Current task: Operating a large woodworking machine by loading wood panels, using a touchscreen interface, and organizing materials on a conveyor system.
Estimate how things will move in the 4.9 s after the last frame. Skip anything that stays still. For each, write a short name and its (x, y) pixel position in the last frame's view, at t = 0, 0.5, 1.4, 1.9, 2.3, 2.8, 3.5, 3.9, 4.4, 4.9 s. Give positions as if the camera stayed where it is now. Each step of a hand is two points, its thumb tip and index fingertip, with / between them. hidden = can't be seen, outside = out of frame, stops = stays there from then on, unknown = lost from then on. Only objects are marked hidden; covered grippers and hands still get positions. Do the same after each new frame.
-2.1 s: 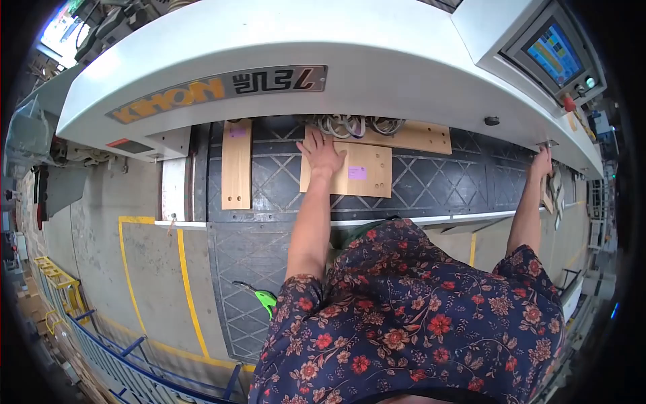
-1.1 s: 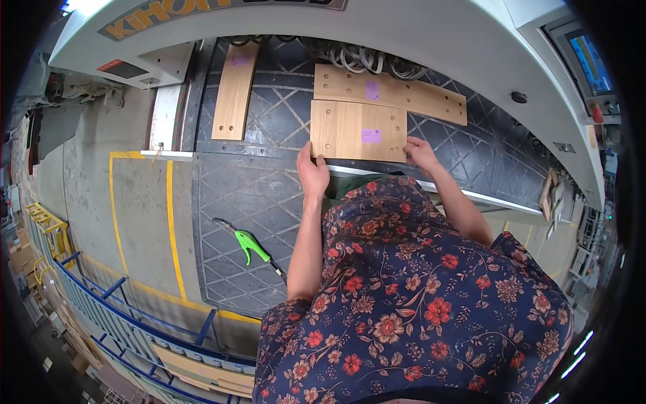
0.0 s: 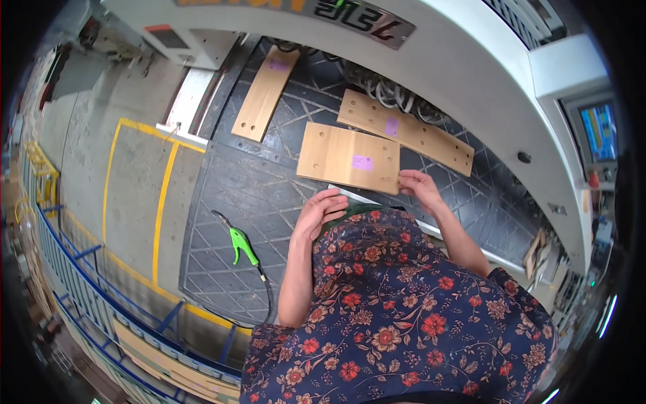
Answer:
short wide wood panel: (349, 158) (336, 160) (341, 176) (350, 130) (334, 80) (332, 54) (331, 30) (333, 35) (318, 54) (318, 54)
long wood panel with many drilled holes: (410, 132) (404, 131) (394, 180) stops
narrow wood panel with two holes at each end: (268, 86) (268, 86) (268, 86) (268, 86) (266, 80) (268, 71) (261, 69) (267, 69) (267, 74) (266, 82)
left hand: (332, 199)/(339, 192) (329, 169)/(305, 142) (339, 176)/(317, 155) (353, 165)/(339, 144) (266, 126)/(235, 115) (273, 120)/(240, 105) (264, 115)/(231, 97) (266, 117)/(237, 97) (268, 108)/(238, 93) (262, 134)/(235, 127)
right hand: (402, 178)/(399, 173) (393, 132)/(406, 106) (391, 167)/(393, 169) (356, 151)/(368, 119) (358, 103)/(349, 76) (361, 77)/(352, 57) (362, 54)/(353, 37) (354, 57)/(354, 38) (434, 173)/(434, 162) (565, 205)/(566, 201)

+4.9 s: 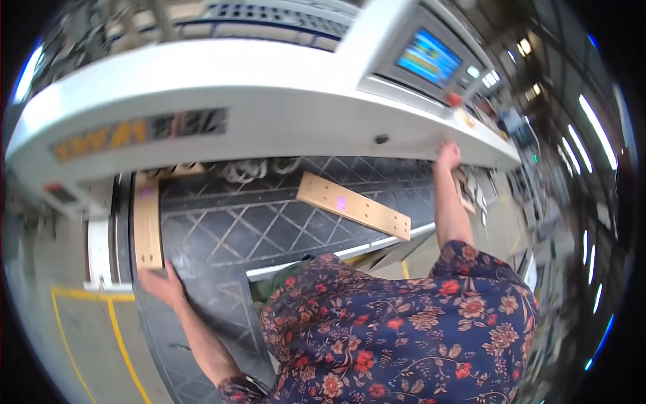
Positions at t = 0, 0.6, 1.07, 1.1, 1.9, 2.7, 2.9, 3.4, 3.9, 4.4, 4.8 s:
long wood panel with many drilled holes: (356, 207) (356, 207) (356, 207) (356, 207) (341, 197) (248, 251) (244, 259) (241, 263) (230, 269) (216, 280) (230, 267)
left hand: (167, 261)/(144, 264) (160, 265)/(138, 266) (159, 261)/(136, 268) (159, 262)/(135, 268) (188, 263)/(167, 265) (227, 275)/(212, 257) (224, 279)/(207, 263) (209, 285)/(208, 277) (192, 298)/(193, 284) (187, 305)/(189, 291) (203, 307)/(196, 305)
right hand: (449, 142)/(448, 139) (445, 153)/(444, 152) (446, 155)/(445, 150) (445, 156)/(445, 150) (336, 209)/(331, 175) (252, 266)/(212, 237) (248, 271)/(210, 243) (261, 243)/(260, 234) (267, 243)/(265, 237) (267, 269)/(248, 250) (270, 259)/(248, 230)

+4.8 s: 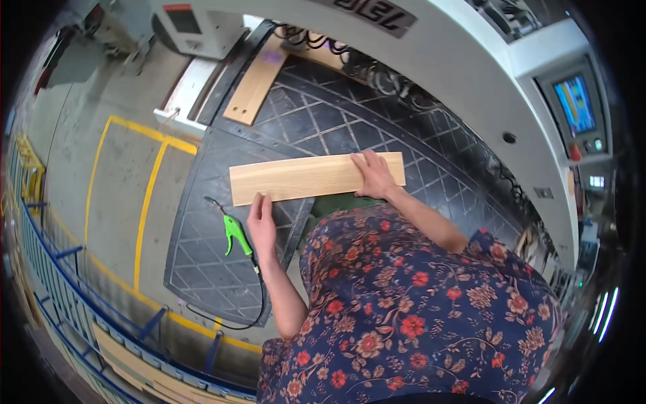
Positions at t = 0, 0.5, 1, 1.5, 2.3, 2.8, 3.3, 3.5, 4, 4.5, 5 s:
long wood panel with many drilled holes: (318, 177) (319, 176) (324, 184) (355, 170) (357, 167) (347, 181) (345, 178) (347, 174) (347, 173) (349, 167) (349, 168)
left hand: (266, 198)/(260, 193) (286, 223)/(277, 217) (278, 190)/(275, 185) (309, 143)/(305, 146) (311, 137)/(307, 136) (305, 151)/(301, 153) (305, 149)/(303, 149) (309, 140)/(307, 139) (309, 139)/(308, 138) (311, 134)/(309, 133) (311, 133)/(308, 132)
right hand: (359, 194)/(355, 154) (353, 193)/(349, 152) (353, 203)/(351, 164) (390, 189)/(385, 183) (389, 183)/(386, 171) (547, 78)/(576, 72) (537, 64)/(564, 52) (540, 68)/(562, 58) (543, 71)/(554, 59) stops

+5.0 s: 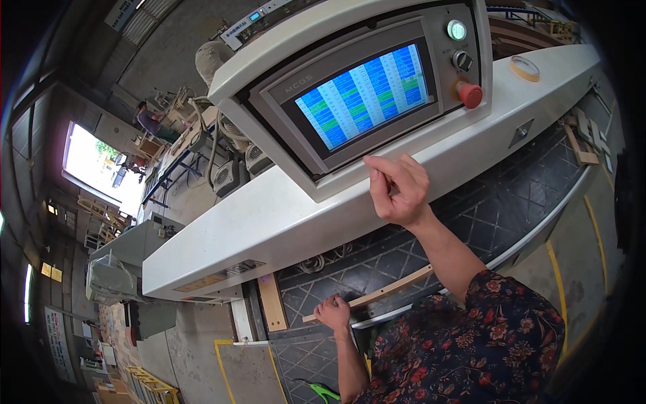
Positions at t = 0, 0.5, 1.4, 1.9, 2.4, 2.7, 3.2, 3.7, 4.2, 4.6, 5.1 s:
right hand: (378, 168)/(369, 159) (379, 168)/(368, 161) (379, 168)/(369, 161) (380, 169)/(370, 162) (383, 169)/(371, 161) (383, 169)/(371, 161) (381, 170)/(371, 163) (439, 127)/(430, 106) (430, 133)/(422, 114) (433, 141)/(423, 125) (440, 124)/(430, 112)

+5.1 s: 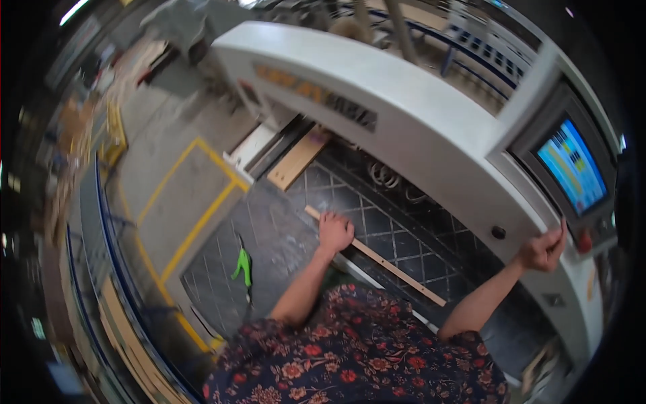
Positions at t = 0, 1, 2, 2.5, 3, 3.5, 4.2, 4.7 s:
short wide wood panel: hidden (347, 144) (350, 175) (368, 182) (366, 198) (370, 197) (364, 207) (339, 212)
narrow wood panel with two holes at each end: (303, 155) (303, 155) (305, 149) (297, 168) (294, 177) (296, 176) (281, 205) (277, 238)
left hand: (350, 224)/(347, 223) (318, 218)/(313, 207) (295, 187)/(276, 173) (290, 214)/(268, 200) (290, 226)/(266, 214) (290, 225)/(268, 213) (285, 262)/(259, 251) (299, 294)/(266, 286)
right hand: (559, 231)/(564, 219) (387, 240)/(393, 229) (382, 230)/(388, 210) (366, 221)/(371, 210) (368, 237)/(372, 227) (369, 235)/(375, 226) (379, 248)/(386, 231) (375, 222)/(371, 208)

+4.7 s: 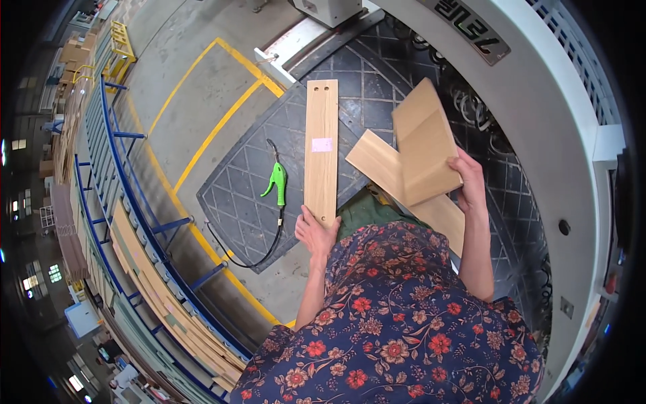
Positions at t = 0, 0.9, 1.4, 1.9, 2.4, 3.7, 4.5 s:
short wide wood panel: (426, 143) (341, 142) (314, 143) (315, 141) (313, 141) (314, 141) (307, 145)
long wood panel with many drilled holes: (416, 194) (417, 194) (430, 179) (431, 175) (434, 173) (454, 203) (417, 159)
right hand: (451, 162)/(444, 143) (413, 218)/(432, 179) (449, 188)/(444, 178) (428, 203)/(447, 179) (430, 206)/(448, 169) (442, 226)/(464, 198) (414, 197)/(437, 159)

